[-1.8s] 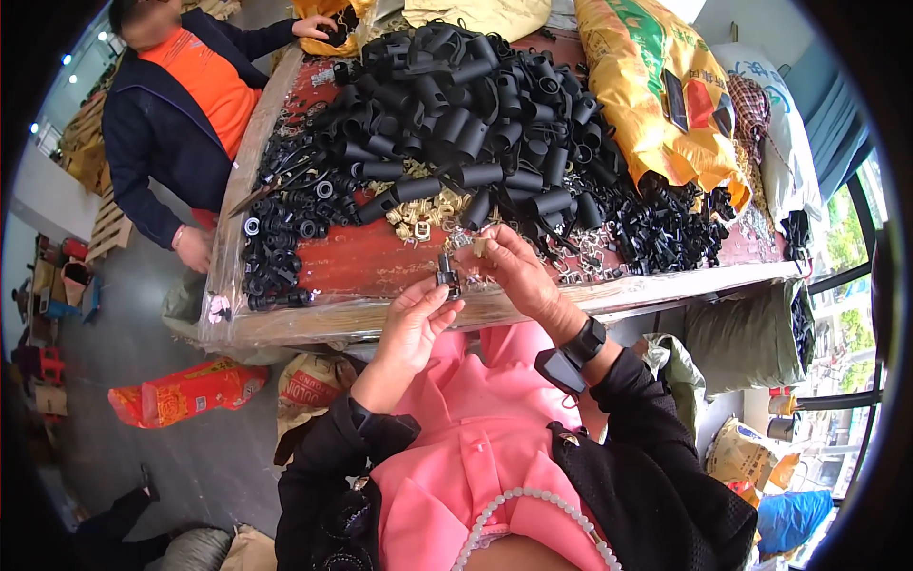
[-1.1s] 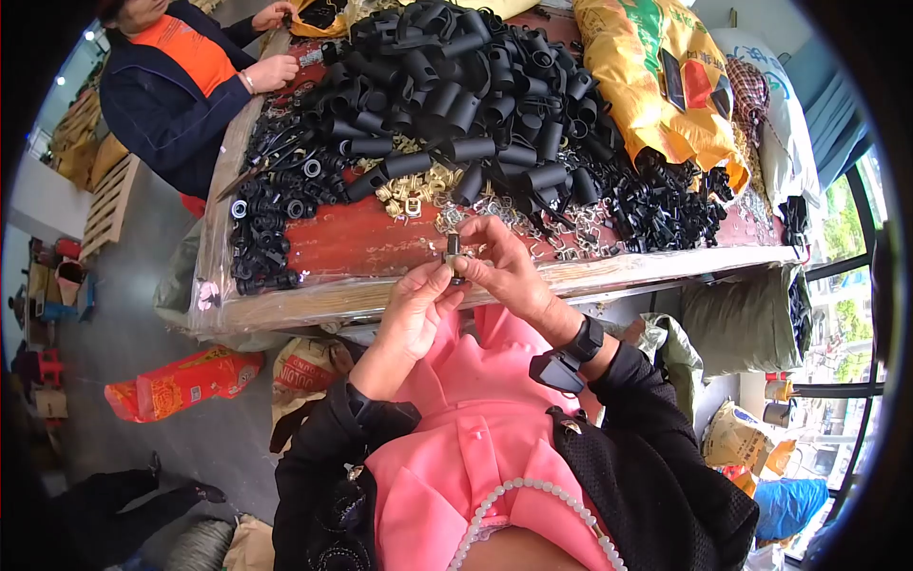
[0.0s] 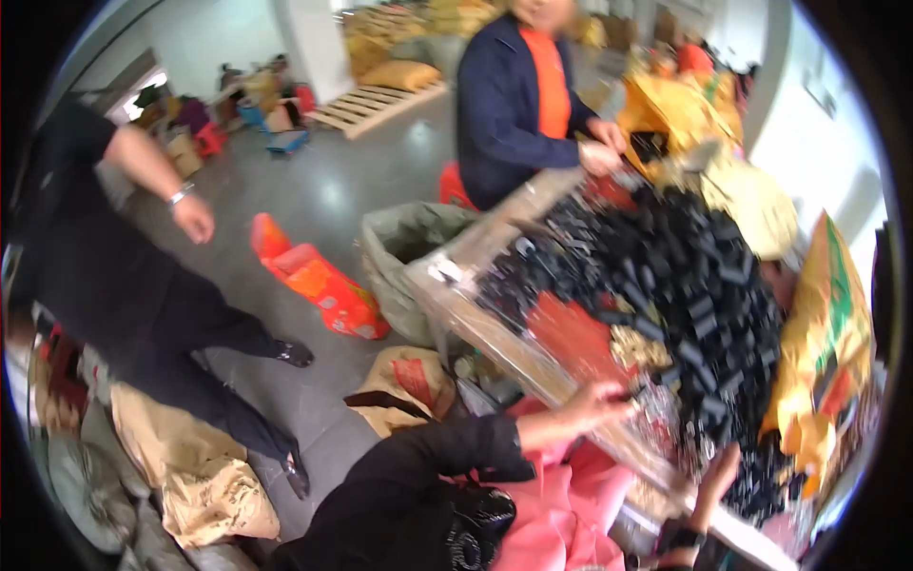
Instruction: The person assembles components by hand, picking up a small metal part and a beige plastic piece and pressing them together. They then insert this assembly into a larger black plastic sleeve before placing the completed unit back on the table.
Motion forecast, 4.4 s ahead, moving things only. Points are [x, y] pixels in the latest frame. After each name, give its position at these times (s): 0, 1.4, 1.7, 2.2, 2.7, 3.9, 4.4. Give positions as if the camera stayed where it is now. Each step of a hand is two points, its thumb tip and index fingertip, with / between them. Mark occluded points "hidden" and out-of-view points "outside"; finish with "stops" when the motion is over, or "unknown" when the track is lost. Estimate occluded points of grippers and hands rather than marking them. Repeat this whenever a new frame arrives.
black plastic lock core: [628, 394] [642, 416] [640, 409] [634, 396] [638, 416] [625, 427] [639, 441]
black plastic sleeve: [713, 393] [713, 393] [713, 393] [710, 402] [672, 428] [649, 443] [663, 457]
left hand: [632, 407]/[631, 400] [629, 417]/[636, 422] [628, 408]/[634, 415] [626, 396]/[632, 396] [629, 408]/[637, 405] [625, 434]/[631, 413] [637, 446]/[647, 395]
right hand: [722, 451]/[727, 445] [631, 431]/[645, 415] [647, 431]/[661, 413] [708, 394]/[721, 385] [654, 440]/[662, 417] [628, 445]/[638, 425] [634, 480]/[645, 428]

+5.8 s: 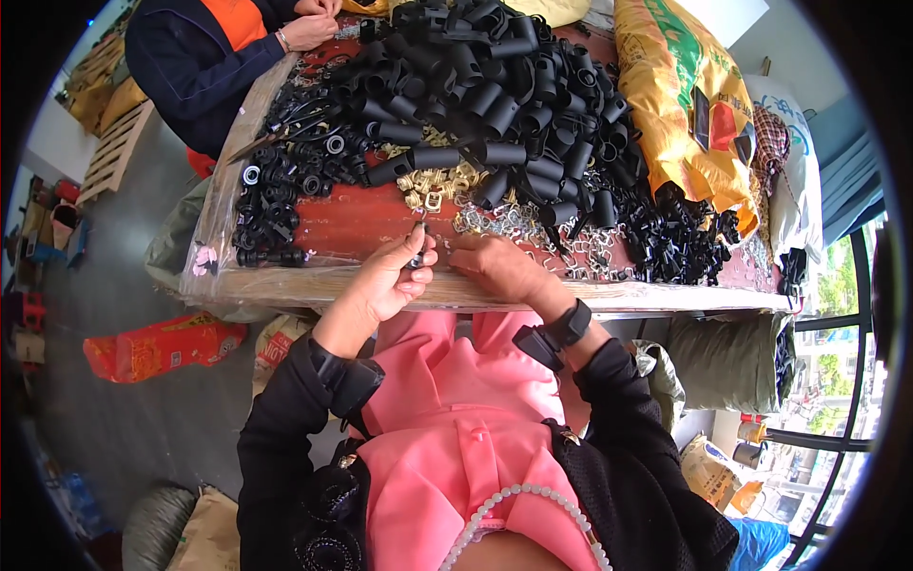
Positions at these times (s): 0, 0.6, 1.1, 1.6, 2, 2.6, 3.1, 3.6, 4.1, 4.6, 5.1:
black plastic lock core: [418, 248] [448, 250] [460, 257] [459, 253] [481, 257] [485, 283] [475, 254] [475, 247] [505, 274] [490, 253] [487, 251]
small metal spring clip: hidden [469, 244] [483, 252] [485, 254] [497, 256] hidden hidden hidden hidden hidden hidden
left hand: [415, 229]/[435, 239] [466, 261]/[461, 243] [482, 259]/[479, 256] [474, 258]/[481, 254] [465, 256]/[479, 254] [481, 283]/[496, 276] [464, 259]/[476, 258] [461, 251]/[474, 250] [481, 270]/[506, 268] [469, 254]/[490, 250] [471, 259]/[487, 248]
right hand: [468, 270]/[457, 262] [481, 255]/[479, 243] [492, 250]/[488, 246] [489, 267]/[493, 263] [498, 279]/[496, 265] [497, 296]/[498, 288] [547, 242]/[552, 235] [597, 219]/[597, 223] [524, 270]/[525, 293] [509, 274]/[511, 262] [519, 261]/[522, 261]

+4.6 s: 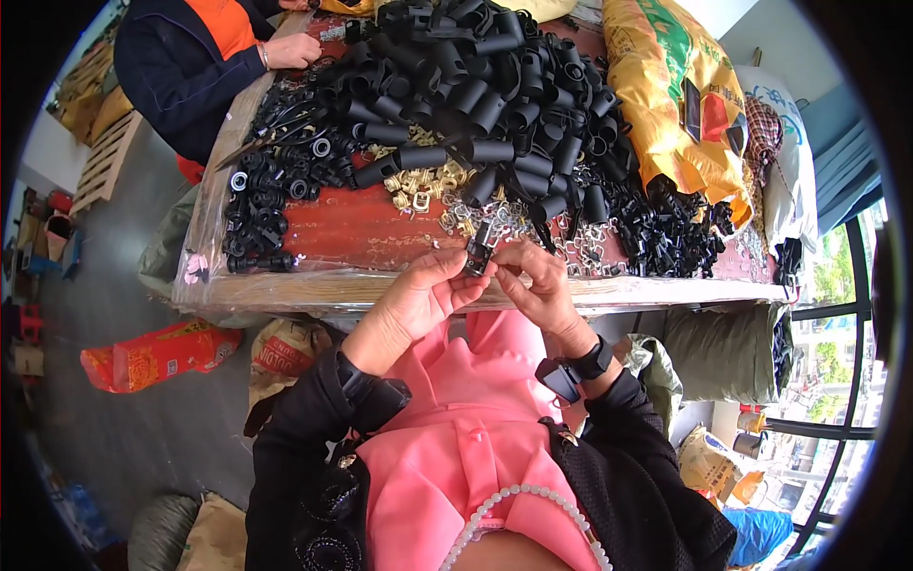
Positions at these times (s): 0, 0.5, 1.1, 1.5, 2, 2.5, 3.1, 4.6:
black plastic lock core: [479, 251] [476, 249] [482, 251] [479, 252] [485, 256] [491, 262] [432, 232] [480, 248]
small metal spring clip: [494, 260] [509, 255] [506, 255] [496, 259] [513, 263] hidden hidden hidden
left hand: [458, 253]/[479, 248] [460, 258]/[476, 246] [464, 263]/[476, 250] [456, 258]/[474, 253] [464, 262]/[481, 252] [471, 272]/[485, 264] [424, 244]/[433, 236] [462, 257]/[473, 249]
right hand: [500, 272]/[501, 260] [509, 258]/[512, 258] [512, 258]/[512, 264] [513, 258]/[511, 263] [514, 264]/[521, 265] [501, 280]/[510, 278] [472, 259]/[471, 252] [504, 253]/[501, 254]

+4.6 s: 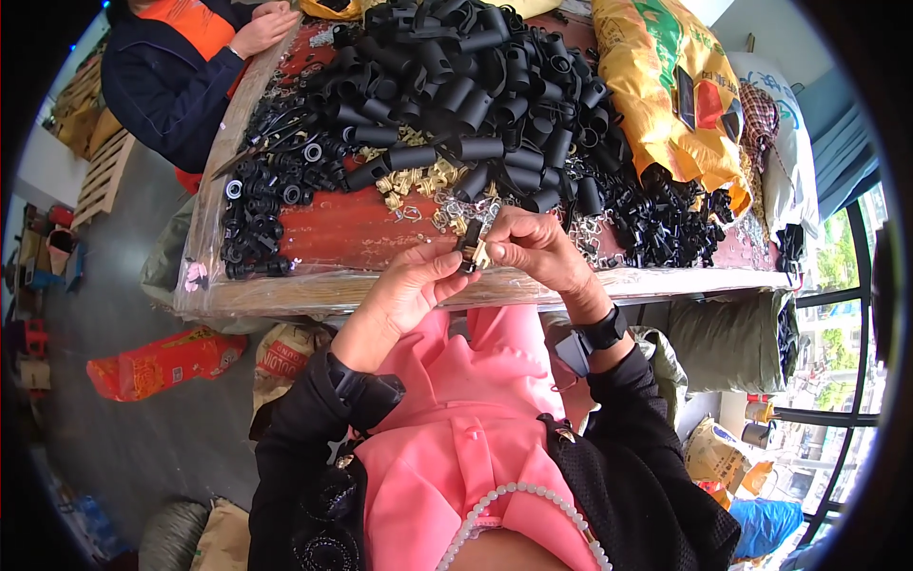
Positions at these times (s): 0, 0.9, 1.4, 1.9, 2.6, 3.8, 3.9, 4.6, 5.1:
black plastic lock core: [469, 246] [425, 227] [467, 242] [489, 257] [485, 255] [473, 249] [472, 248] [471, 259] [476, 260]
beige plastic clip: [481, 256] [425, 231] [467, 250] [486, 262] [484, 264] [468, 257] [468, 257] [464, 262] [464, 263]
small black plastic clip: hidden hidden [548, 239] [499, 260] [495, 264] hidden hidden hidden hidden
black plastic sleeve: [589, 196] [589, 196] [589, 196] [589, 196] [589, 196] [591, 197] [594, 194] [608, 219] [532, 250]
left hand: [452, 255]/[464, 247] [413, 237]/[424, 233] [456, 253]/[468, 245] [479, 267]/[488, 251] [476, 267]/[486, 256] [463, 258]/[473, 249] [462, 259]/[471, 249] [468, 273]/[466, 246] [459, 266]/[465, 247]
right hand: [492, 249]/[490, 250] [592, 247]/[593, 241] [559, 225]/[555, 221] [508, 250]/[500, 240] [498, 263]/[502, 255] [598, 201]/[611, 193] [596, 200]/[611, 192] [634, 195]/[612, 202] [521, 260]/[525, 234]

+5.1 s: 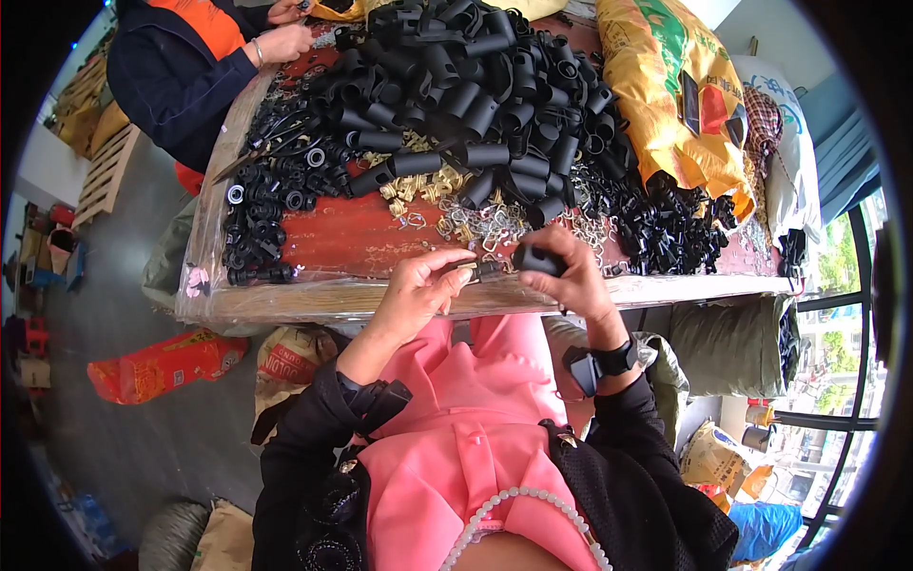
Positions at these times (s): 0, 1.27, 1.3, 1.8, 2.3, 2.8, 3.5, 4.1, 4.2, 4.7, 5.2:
black plastic lock core: [482, 270] [478, 302] [479, 302] [478, 296] [485, 295] hidden hidden hidden hidden hidden hidden
black plastic sleeve: [539, 261] [507, 309] [507, 310] [517, 317] [525, 316] [501, 326] hidden hidden hidden hidden hidden
left hand: [465, 276]/[470, 256] [483, 305]/[486, 283] [483, 308]/[485, 281] [486, 314]/[466, 240] [488, 314]/[467, 247] [479, 273]/[457, 219] [336, 215]/[322, 193] [314, 207]/[317, 198] [312, 208]/[315, 197] [410, 243]/[417, 239] [409, 235]/[429, 241]
right hand: [527, 270]/[531, 243] [488, 329]/[495, 288] [487, 329]/[496, 288] [498, 347]/[495, 265] [522, 367]/[474, 275] [513, 351]/[471, 300] [625, 361]/[637, 356] [588, 288]/[588, 279] [539, 270]/[536, 260] [484, 243]/[485, 240] [499, 268]/[498, 257]

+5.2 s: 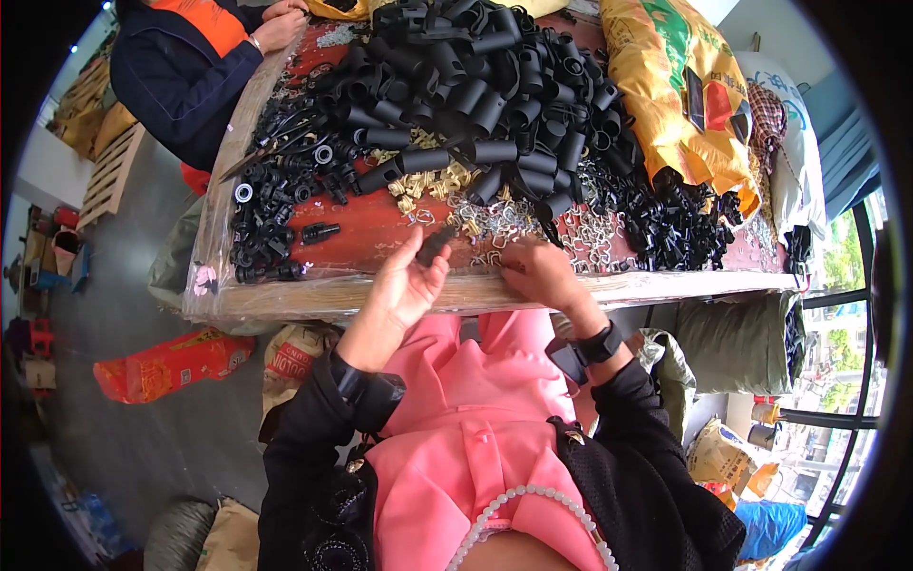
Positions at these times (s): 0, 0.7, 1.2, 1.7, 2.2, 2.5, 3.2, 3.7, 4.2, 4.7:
black plastic lock core: [435, 244] [443, 238] [470, 249] [484, 263] [486, 263] [491, 272] [489, 284] [486, 276] [483, 270] [489, 268]
left hand: [418, 231]/[438, 237] [425, 240]/[434, 241] [450, 256]/[463, 252] [461, 263]/[483, 257] [468, 272]/[479, 262] [477, 282]/[491, 271] [474, 293]/[487, 288] [463, 284]/[479, 278] [463, 279]/[478, 275] [465, 274]/[481, 270]
right hand: [508, 264]/[507, 253] [492, 241]/[494, 237] [493, 244]/[498, 240] [496, 269]/[490, 276] [499, 279]/[502, 273] [498, 287]/[499, 278] [499, 295]/[498, 287] [585, 225]/[592, 219] [576, 226]/[573, 220] [508, 270]/[505, 267]

